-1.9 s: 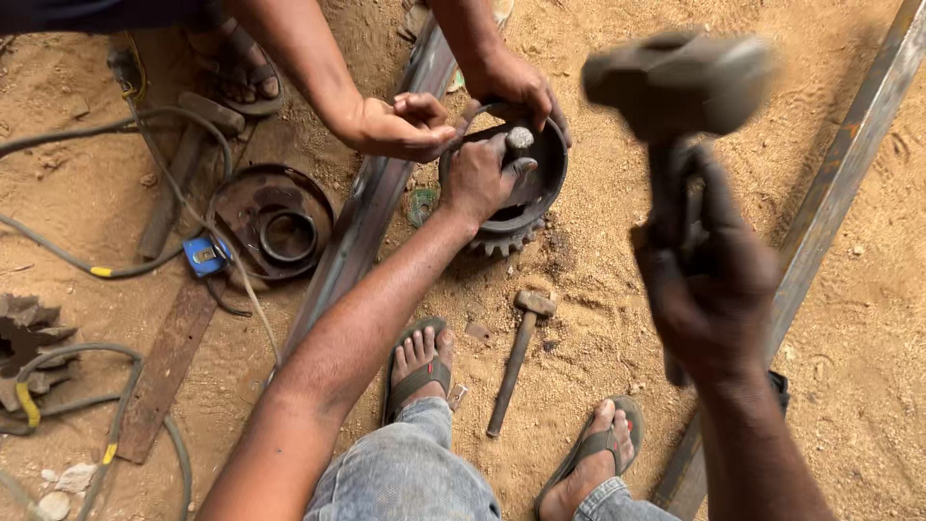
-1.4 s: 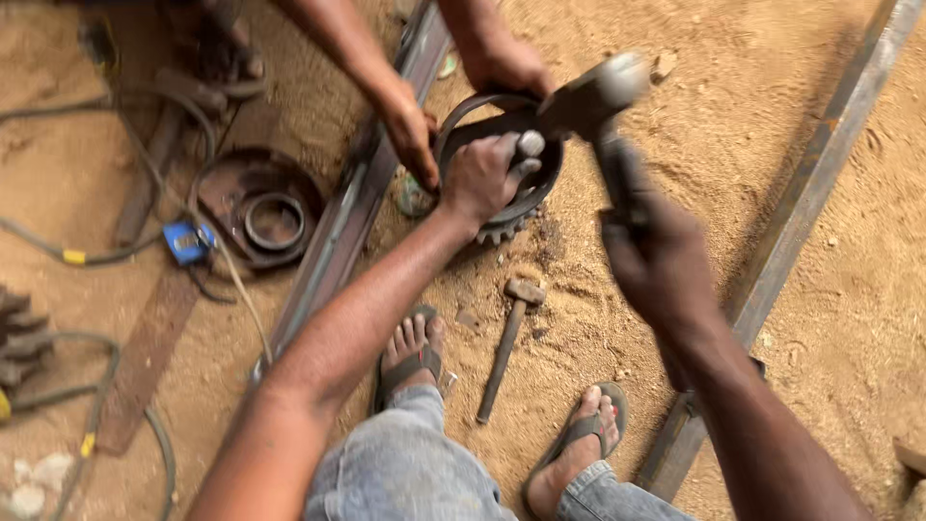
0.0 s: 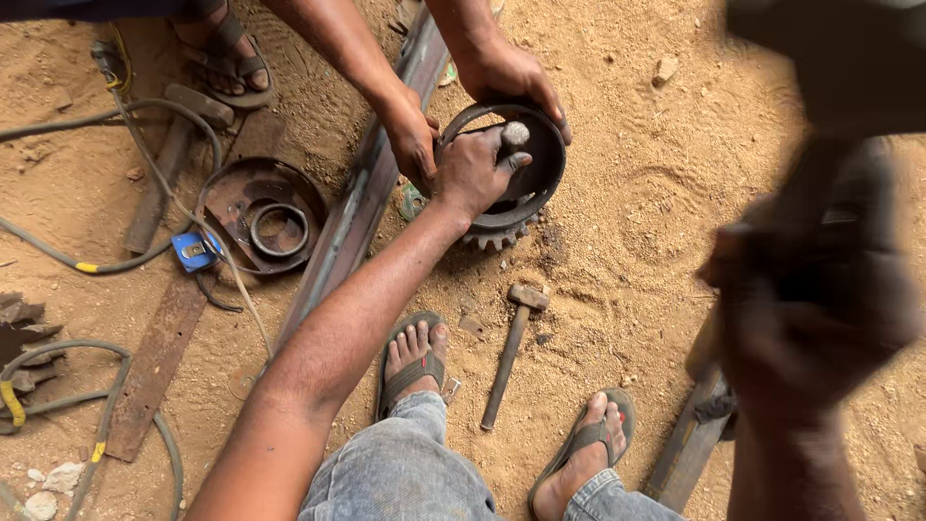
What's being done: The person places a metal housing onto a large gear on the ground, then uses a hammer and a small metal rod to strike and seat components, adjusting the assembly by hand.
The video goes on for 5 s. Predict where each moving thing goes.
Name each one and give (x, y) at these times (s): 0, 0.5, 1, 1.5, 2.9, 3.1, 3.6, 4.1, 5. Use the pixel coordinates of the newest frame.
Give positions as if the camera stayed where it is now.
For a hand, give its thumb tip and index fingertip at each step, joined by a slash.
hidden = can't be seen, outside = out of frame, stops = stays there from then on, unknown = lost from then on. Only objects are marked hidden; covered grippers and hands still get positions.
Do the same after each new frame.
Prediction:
large sledge hammer: (817, 152) (652, 165) (893, 168) (890, 249) (736, 235) (715, 234) (859, 289) (663, 268) (792, 257)
short metal rod: (511, 142) (512, 161) (501, 153) (513, 161) (485, 150) (495, 155) (514, 163) (514, 227) (512, 156)
left hand: (530, 160)/(509, 144) (513, 169)/(511, 155) (526, 161)/(509, 151) (531, 172)/(510, 158) (511, 154)/(493, 145) (507, 157)/(500, 147) (519, 161)/(510, 148) (518, 217)/(521, 204) (525, 166)/(510, 153)
right hand: (703, 253)/(805, 168) (616, 235)/(645, 188) (752, 214)/(812, 200) (710, 203)/(751, 181) (660, 280)/(687, 281) (646, 282)/(672, 286) outside/(865, 297) (626, 306)/(641, 312) (683, 285)/(709, 296)

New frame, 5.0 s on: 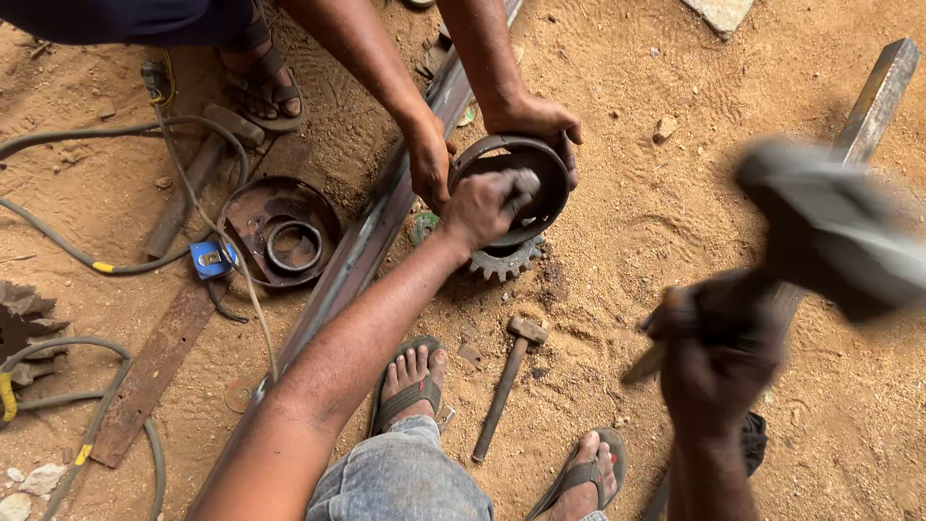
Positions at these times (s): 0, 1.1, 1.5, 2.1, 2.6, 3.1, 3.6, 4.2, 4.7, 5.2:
large sledge hammer: (774, 275) (620, 228) (611, 290) (642, 325) (722, 336) (584, 340) (606, 323) (609, 313) (620, 317) (843, 367)
short metal rod: (521, 188) (521, 209) (522, 219) (500, 208) (519, 193) (523, 244) (495, 200) (504, 184) (512, 185) (512, 205)
left hand: (533, 197)/(519, 185) (509, 203)/(521, 186) (514, 217)/(518, 196) (509, 201)/(504, 206) (522, 196)/(516, 190) (505, 244)/(522, 226) (507, 206)/(501, 184) (510, 191)/(506, 170) (515, 199)/(516, 175) (515, 214)/(517, 198)
right hand: (679, 298)/(702, 308) (598, 277)/(601, 254) (582, 306)/(576, 304) (606, 341)/(624, 354) (647, 328)/(664, 349) (568, 365)/(574, 356) (584, 358)/(592, 356) (585, 350)/(596, 353) (591, 348)/(603, 349) (678, 341)/(699, 329)

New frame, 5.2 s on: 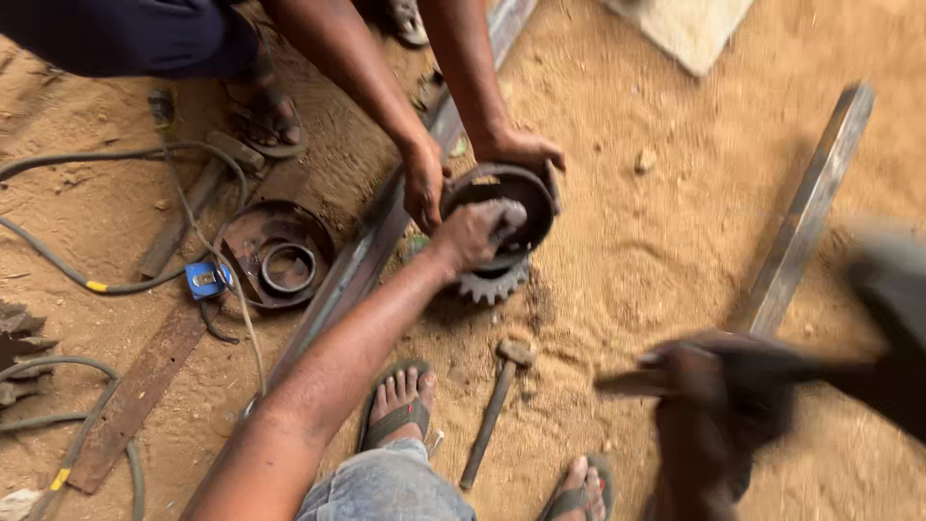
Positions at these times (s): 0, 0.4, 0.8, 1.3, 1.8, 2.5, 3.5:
large sledge hammer: (817, 369) (597, 282) (813, 392) (796, 417) (636, 277) (547, 247) (550, 400)
short metal rod: (508, 220) (520, 211) (516, 221) (504, 189) (510, 200) (510, 233) (482, 384)
left hand: (510, 229)/(513, 213) (505, 221)/(517, 196) (516, 228)/(516, 206) (505, 203)/(502, 175) (511, 208)/(512, 178) (503, 228)/(510, 231) (498, 346)/(504, 330)
right hand: (664, 346)/(684, 335) (573, 324)/(586, 310) (704, 331)/(698, 346) (675, 348)/(721, 359) (579, 287)/(573, 288) (560, 307)/(563, 298) (557, 382)/(575, 375)

